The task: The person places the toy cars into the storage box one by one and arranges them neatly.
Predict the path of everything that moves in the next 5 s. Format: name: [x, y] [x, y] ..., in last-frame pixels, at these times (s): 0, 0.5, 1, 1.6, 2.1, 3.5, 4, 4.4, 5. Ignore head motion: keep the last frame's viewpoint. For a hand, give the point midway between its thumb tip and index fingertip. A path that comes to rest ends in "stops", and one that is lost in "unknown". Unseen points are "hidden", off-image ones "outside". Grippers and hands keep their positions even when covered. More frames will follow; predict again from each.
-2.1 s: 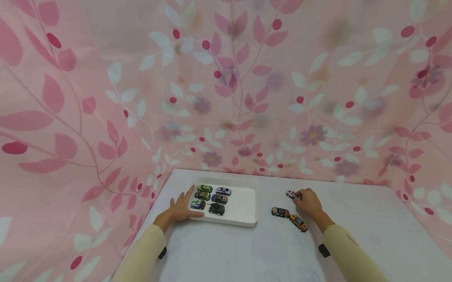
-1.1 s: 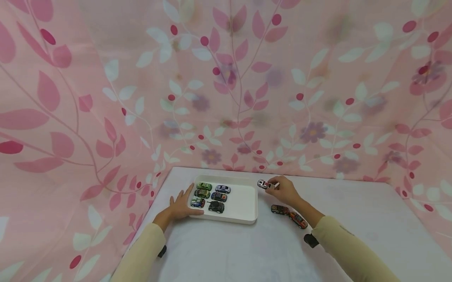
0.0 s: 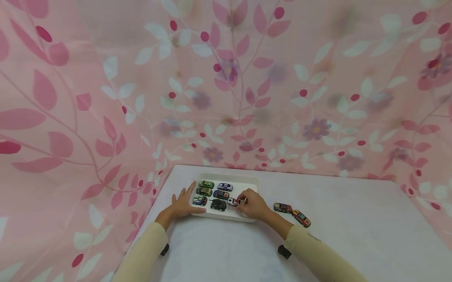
orange toy car: [302, 218] [302, 218] [302, 218] [302, 218] [302, 218] [302, 218] [308, 217] [306, 201] [297, 191]
right hand: [235, 206] [238, 209] [236, 208] [235, 204] [257, 191] [293, 213] [305, 222] [302, 207] [290, 193]

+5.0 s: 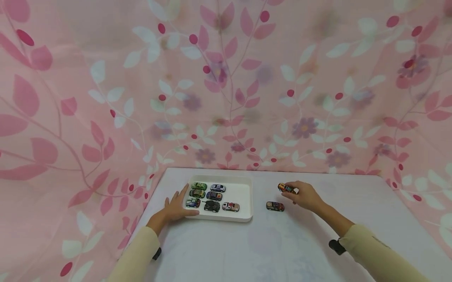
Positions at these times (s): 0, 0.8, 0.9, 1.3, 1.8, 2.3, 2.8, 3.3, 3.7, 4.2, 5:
orange toy car: [288, 189] [259, 182] [254, 181] [240, 183] [233, 191] [234, 193] [234, 196] stops
right hand: [282, 191] [254, 184] [251, 185] [236, 186] [230, 192] [230, 194] [230, 197] [231, 197] [231, 197] [231, 197] [233, 188]

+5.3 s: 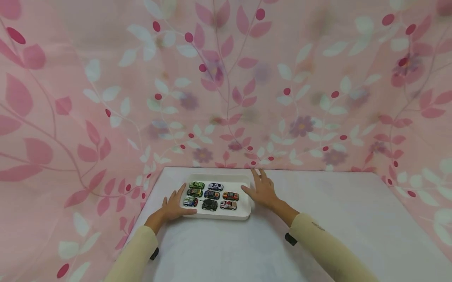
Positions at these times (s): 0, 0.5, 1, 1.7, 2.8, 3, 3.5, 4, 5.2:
black and red toy car: [273, 204] [273, 204] [273, 204] [273, 204] [266, 200] [267, 201] [260, 181] [241, 180] hidden
right hand: [245, 178] [280, 178] [282, 178] [272, 205] [262, 203] [265, 204] [257, 185] [238, 183] unknown

